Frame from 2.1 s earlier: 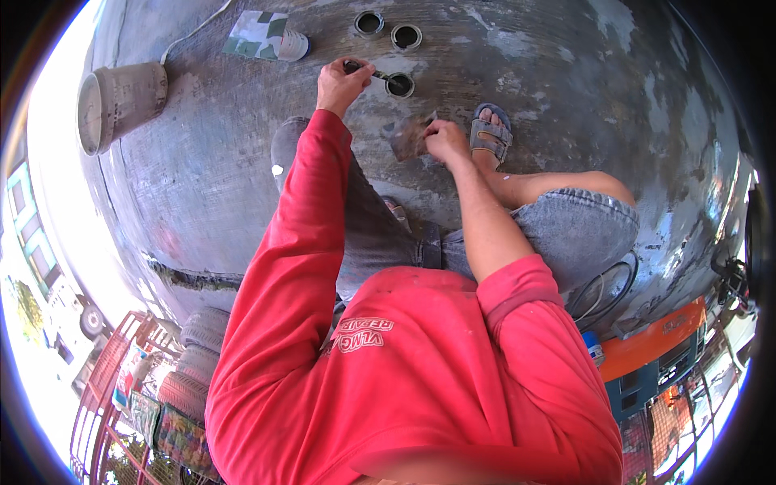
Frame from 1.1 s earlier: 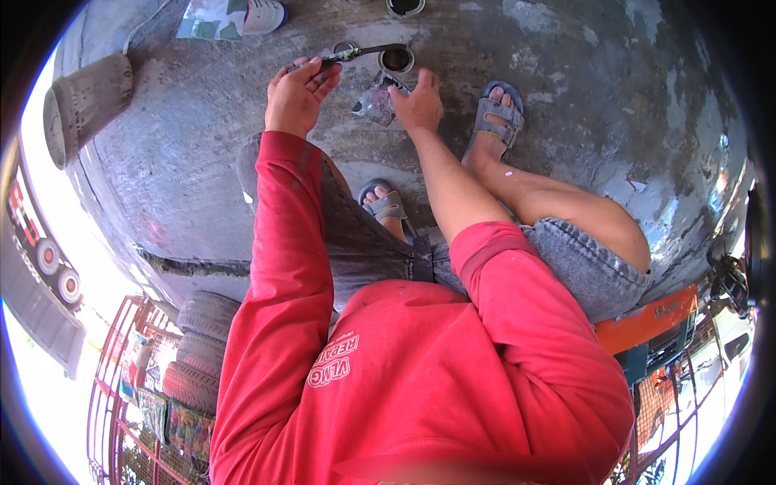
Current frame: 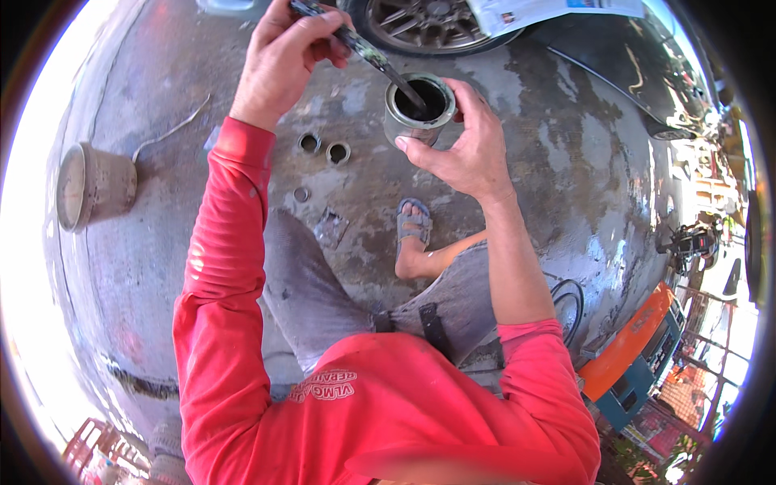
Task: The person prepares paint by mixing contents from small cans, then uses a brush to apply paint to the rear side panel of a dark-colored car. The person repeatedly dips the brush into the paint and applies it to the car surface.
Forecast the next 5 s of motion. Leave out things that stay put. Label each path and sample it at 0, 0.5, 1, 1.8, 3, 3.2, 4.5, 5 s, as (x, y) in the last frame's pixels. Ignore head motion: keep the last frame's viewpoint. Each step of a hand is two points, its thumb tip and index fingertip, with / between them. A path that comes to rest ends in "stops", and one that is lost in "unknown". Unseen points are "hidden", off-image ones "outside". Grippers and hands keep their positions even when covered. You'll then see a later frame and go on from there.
paint-stained stirring knife with dark handle: (361, 46) (406, 24) (334, 76) (309, 167) (310, 161) (310, 160) (327, 144) (324, 143)
small open paint can: (418, 108) (475, 91) (398, 115) (352, 142) (349, 146) (350, 145) (348, 185) (348, 185)
left hand: (329, 19)/outside outside (301, 57)/(299, 37) (303, 167)/(295, 170) (310, 160)/(300, 159) (313, 158)/(302, 157) (337, 146)/(332, 138) (333, 146)/(328, 138)
right hand: (407, 141)/(431, 88) (432, 116)/(480, 69) (401, 140)/(404, 88) (369, 151)/(357, 131) (366, 153)/(350, 134) (366, 153)/(350, 133) (360, 175)/(353, 148) (333, 165)/(330, 136)

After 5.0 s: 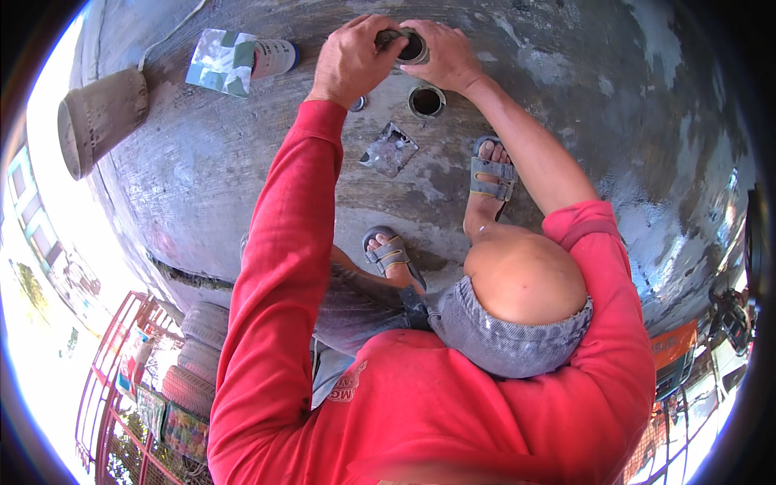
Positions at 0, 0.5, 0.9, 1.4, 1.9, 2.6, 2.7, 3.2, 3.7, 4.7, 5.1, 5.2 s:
paint-stained stirring knife with dark handle: (387, 41) outside (111, 354) (240, 257) (134, 192) (175, 239) (126, 260) (199, 213) (221, 210) (268, 157) stops
small open paint can: (411, 47) (459, 43) (450, 190) (408, 155) (348, 132) (334, 125) (330, 121) (324, 143) (296, 171) (301, 129) (293, 133) (295, 135)
left hand: (403, 48)/(394, 33) outside (447, 459)/outside (282, 257)/(228, 229) (248, 224)/(201, 193) (230, 254)/(183, 212) (227, 298)/(177, 261) (163, 217)/(173, 190) (186, 228)/(195, 213) (277, 154)/(271, 148) stops
right hand: (404, 66)/(401, 24) (435, 72)/outside (401, 188)/(503, 34) (368, 174)/(414, 57) (343, 159)/(378, 39) (331, 146)/(349, 44) (329, 146)/(341, 44) (324, 174)/(318, 80) (301, 211)/(279, 130) (310, 144)/(288, 118) (297, 151)/(293, 121) (269, 152)/(281, 123)

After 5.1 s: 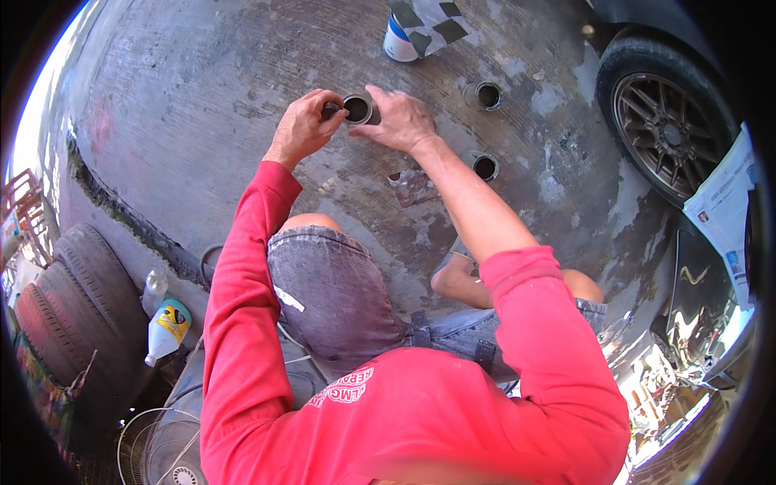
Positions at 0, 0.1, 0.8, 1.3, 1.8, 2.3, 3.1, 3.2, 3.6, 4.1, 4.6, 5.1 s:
paint-stained stirring knife with dark handle: (332, 110) (331, 110) (329, 104) (324, 112) (316, 118) (314, 125) (331, 117) stops
test card with green paint swatches: (429, 24) (429, 24) (429, 24) (421, 116) (396, 102) (384, 97) (590, 154) (645, 179) (698, 244) (704, 230) (666, 112) (549, 13)
stained metal scraper sheet: (413, 187) (413, 187) (413, 187) (413, 187) (413, 187) (413, 187) (413, 187) (413, 187) (416, 176) (431, 169) (413, 167) (417, 133)
left hand: (343, 112)/(340, 103) (342, 114)/(339, 105) (338, 107)/(337, 96) (311, 110)/(313, 106) (288, 122)/(292, 114) (290, 130)/(293, 120) (383, 117)/(367, 100) (432, 162)/(417, 145) (412, 199)/(420, 187) (428, 187)/(427, 177) (438, 187)/(435, 172) (420, 158)/(413, 155)
right hand: (353, 127)/(370, 101) (356, 107)/(382, 95) outside (416, 141)/(423, 132) (383, 125)/(389, 121) (377, 124)/(382, 126) (563, 176)/(564, 174) (612, 202)/(610, 196) (658, 272)/(652, 261) (664, 239)/(656, 240) (643, 156)/(631, 157) (563, 63)/(558, 65)

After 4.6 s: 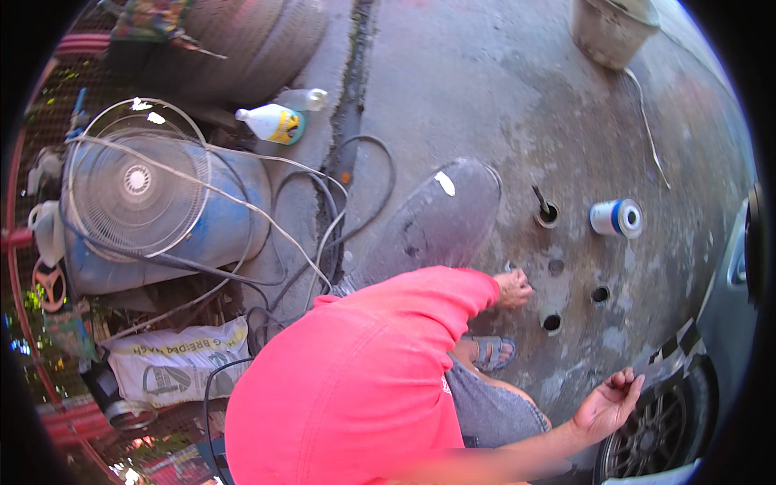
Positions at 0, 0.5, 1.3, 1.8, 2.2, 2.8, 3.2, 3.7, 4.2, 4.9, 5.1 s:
test card with green paint swatches: (673, 354) (669, 279) (593, 185) outside (130, 27) (53, 119) (30, 144) (37, 160) (34, 178) (50, 138) (56, 126)
stained metal scraper sheet: (518, 276) (553, 263) (316, 63) (176, 162) (102, 278) (45, 355) (38, 260) (41, 283) hidden hidden hidden
left hand: (511, 303)/(521, 294) (536, 275)/(534, 270) (318, 75)/(316, 67) (204, 172)/(218, 164) (111, 280)/(120, 276) (44, 359)/(38, 328) (37, 263)/(37, 264) (32, 286)/(34, 283) (21, 275)/(25, 254) unknown
right hand: (639, 385)/(633, 379) (650, 311)/(647, 309) (590, 228)/(594, 225) outside (102, 29)/(122, 14) (34, 144)/(40, 133) unknown

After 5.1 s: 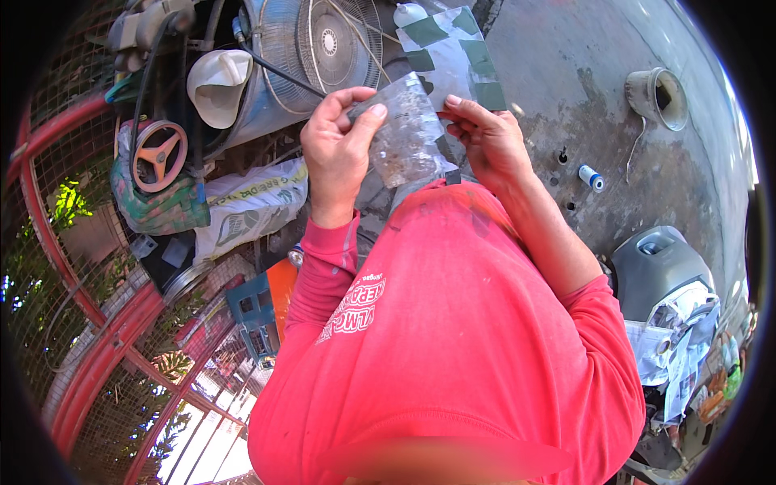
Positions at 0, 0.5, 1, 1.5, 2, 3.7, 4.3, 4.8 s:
test card with green paint swatches: (450, 58) (493, 67) (529, 88) (558, 173) (579, 244) (517, 305) (538, 278) (492, 341)
stained metal scraper sheet: (401, 131) (454, 116) (494, 137) (484, 187) (541, 255) (555, 168) (592, 164) (595, 223)
left hand: (379, 106)/(372, 92) (419, 91)/(415, 78) (457, 102)/(454, 87) (463, 137)/(465, 123) (534, 214)/(540, 204) (530, 155)/(530, 149) (585, 155)/(584, 148) (527, 223)/(544, 225)
right hand: (454, 100)/(446, 101) (494, 102)/(486, 103) (521, 120)/(513, 121) (538, 194)/(531, 189) (558, 250)/(555, 249) (510, 306)/(507, 305) (530, 280)/(528, 279) (483, 342)/(480, 339)

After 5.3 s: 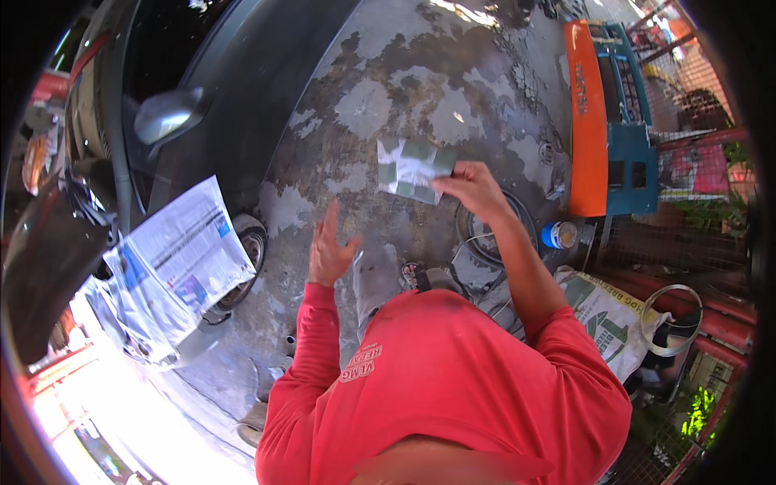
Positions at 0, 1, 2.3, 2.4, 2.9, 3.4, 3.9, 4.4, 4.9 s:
test card with green paint swatches: (415, 170) outside outside outside outside outside outside outside outside
left hand: (357, 239)/(333, 202) outside outside outside outside outside outside outside outside
right hand: (435, 184)/(432, 181) outside outside outside outside outside/(486, 2) outside outside outside

